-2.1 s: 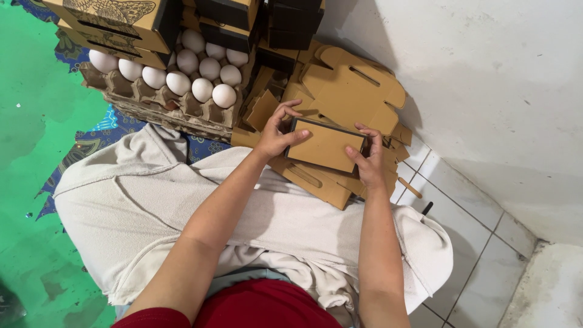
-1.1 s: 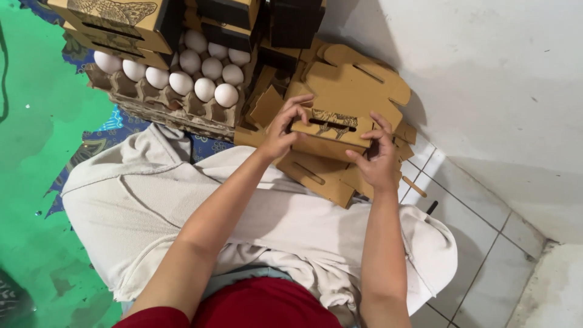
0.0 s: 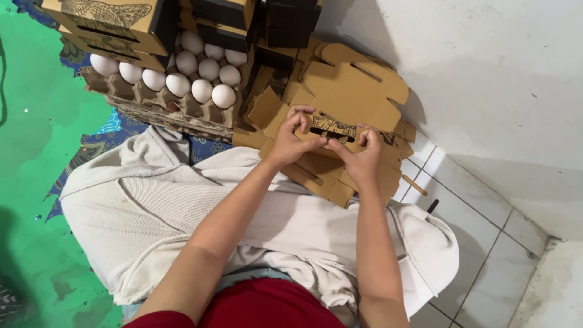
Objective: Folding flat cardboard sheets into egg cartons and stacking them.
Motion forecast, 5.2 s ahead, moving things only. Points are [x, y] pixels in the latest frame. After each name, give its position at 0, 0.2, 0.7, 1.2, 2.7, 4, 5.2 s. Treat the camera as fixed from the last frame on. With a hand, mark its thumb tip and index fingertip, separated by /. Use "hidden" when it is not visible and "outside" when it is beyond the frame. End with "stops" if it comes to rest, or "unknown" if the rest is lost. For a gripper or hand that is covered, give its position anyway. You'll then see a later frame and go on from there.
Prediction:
folded cardboard egg carton with hen print: [332, 137] [332, 138] [331, 137] [332, 137] [329, 134] [335, 136] [322, 122]
left hand: [325, 142]/[300, 134] [319, 143]/[299, 135] [308, 134]/[304, 130] [306, 137]/[309, 124] [332, 146]/[288, 95] [308, 153]/[296, 114] [313, 140]/[295, 124]
right hand: [331, 143]/[362, 146] [342, 148]/[364, 146] [354, 139]/[363, 130] [377, 137]/[375, 119] [333, 158]/[368, 122] [341, 167]/[373, 121] [321, 154]/[369, 118]

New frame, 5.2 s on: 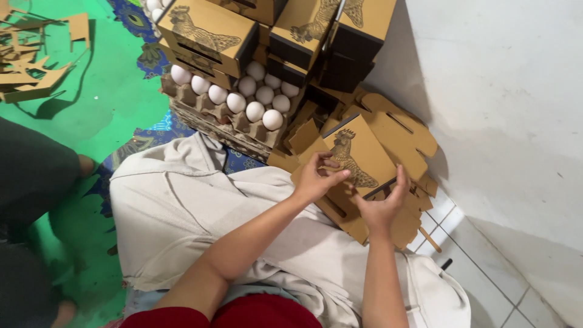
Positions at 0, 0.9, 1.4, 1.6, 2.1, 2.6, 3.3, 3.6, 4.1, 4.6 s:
folded cardboard egg carton with hen print: [358, 158] [207, 25] [205, 17] [207, 28] stops
flat die-cut cardboard carton sheet: [394, 146] [394, 146] [394, 146] [394, 146] [394, 146] [394, 146] [373, 159] stops
left hand: [348, 172]/[331, 155] [194, 16]/[178, 34] [205, 25]/[144, 14] [261, 53]/[174, 21] [253, 50]/[172, 24] [323, 211]/[330, 169] [339, 201]/[328, 175] [340, 199]/[327, 174] [322, 166]/[326, 159] [340, 189]/[331, 161]
right hand: [351, 187]/[403, 163] [353, 188]/[386, 165] [353, 187]/[384, 164] [353, 186]/[384, 164] [355, 185]/[383, 164] [352, 198]/[379, 178] [361, 192]/[391, 175] [353, 215]/[368, 193] [372, 197]/[378, 198] [350, 200]/[376, 189]

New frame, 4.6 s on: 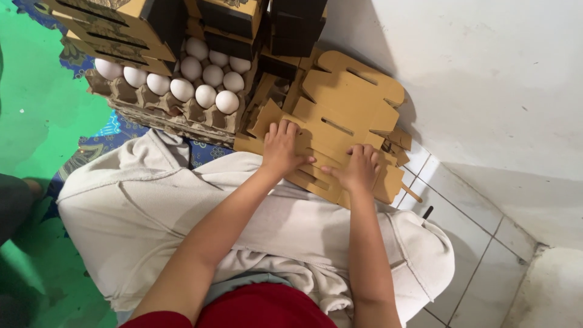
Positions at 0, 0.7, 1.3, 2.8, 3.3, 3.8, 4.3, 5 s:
flat die-cut cardboard carton sheet: [337, 128] [335, 139] [332, 138] [334, 139] [331, 136] [337, 137] [324, 169] [339, 149]
left hand: [312, 162]/[297, 135] [281, 154]/[272, 143] [318, 157]/[319, 128] [297, 142]/[293, 117] [294, 142]/[289, 118] [284, 157]/[289, 114] [273, 127]/[268, 126] [304, 145]/[299, 109]
right hand: [324, 172]/[348, 155] [364, 193]/[373, 186] [362, 152]/[383, 139] [341, 150]/[358, 134] [322, 154]/[349, 131] [391, 147]/[393, 146] [392, 184]/[390, 171] [388, 147]/[405, 138]

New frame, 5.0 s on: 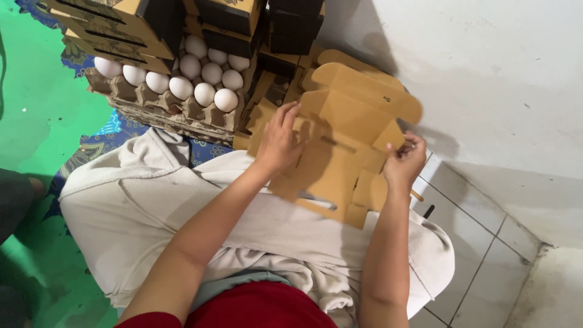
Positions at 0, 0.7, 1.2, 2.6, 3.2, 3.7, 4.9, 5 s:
flat die-cut cardboard carton sheet: [339, 146] [334, 152] [330, 149] [336, 150] [349, 139] [337, 154] [327, 163] [326, 167]
left hand: [304, 142]/[299, 106] [301, 117]/[306, 103] [324, 150]/[334, 123] [320, 123]/[313, 95] [326, 103]/[329, 89] [307, 105]/[294, 101] [324, 131]/[322, 112] [322, 117]/[312, 113]
right hand: [389, 144]/[406, 135] [391, 165]/[381, 153] [323, 146]/[332, 125] [349, 183]/[372, 134] [418, 136]/[436, 138] [388, 127]/[400, 129] [354, 139]/[374, 126] [379, 140]/[399, 126]

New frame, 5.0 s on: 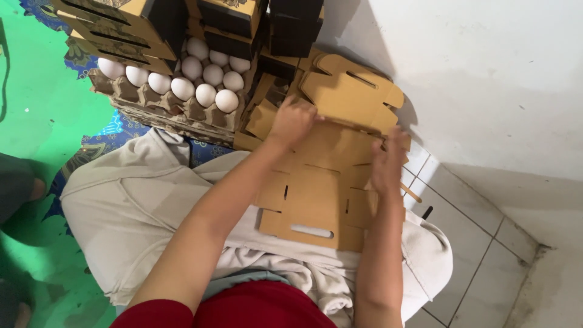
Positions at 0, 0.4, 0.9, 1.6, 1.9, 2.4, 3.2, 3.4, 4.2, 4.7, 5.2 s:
flat die-cut cardboard carton sheet: [324, 168] [338, 127] [324, 138] [317, 133] stops
left hand: [321, 118]/[311, 114] [293, 87]/[285, 101] [261, 135]/[249, 123] [325, 187]/[326, 143] unknown
right hand: [377, 141]/[396, 128] [422, 156]/[443, 155] [382, 165]/[400, 145] [364, 202]/[381, 147] [366, 176]/[381, 146] [353, 162]/[372, 154] [367, 172]/[369, 164] [370, 158]/[369, 173] [342, 160]/[359, 161] [338, 165]/[359, 159] [367, 169]/[362, 164]

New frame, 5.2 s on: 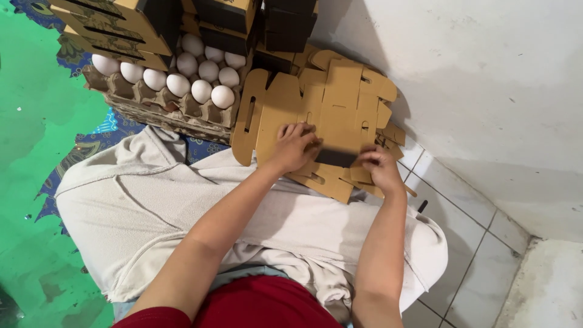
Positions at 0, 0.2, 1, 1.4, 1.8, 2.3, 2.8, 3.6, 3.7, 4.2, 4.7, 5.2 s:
flat die-cut cardboard carton sheet: [312, 128] [311, 132] [310, 141] stops
left hand: [317, 150]/[317, 142] [324, 177]/[314, 151] [324, 156]/[325, 129] [322, 157]/[319, 119] [322, 157]/[321, 125] [317, 155]/[322, 126] [317, 157]/[321, 124] [322, 154]/[323, 125] [323, 155]/[323, 125] [323, 156]/[307, 121] [316, 161]/[304, 112] [317, 160]/[302, 116]
right hand: [362, 164]/[357, 159] [360, 173]/[350, 173] [349, 103]/[366, 96] [361, 112]/[345, 119] [342, 140]/[329, 123] [350, 137]/[351, 129] [325, 149]/[343, 120] [346, 108]/[349, 107] [358, 100]/[357, 103] [313, 120]/[312, 98] [312, 136]/[308, 127] [315, 138]/[324, 123]

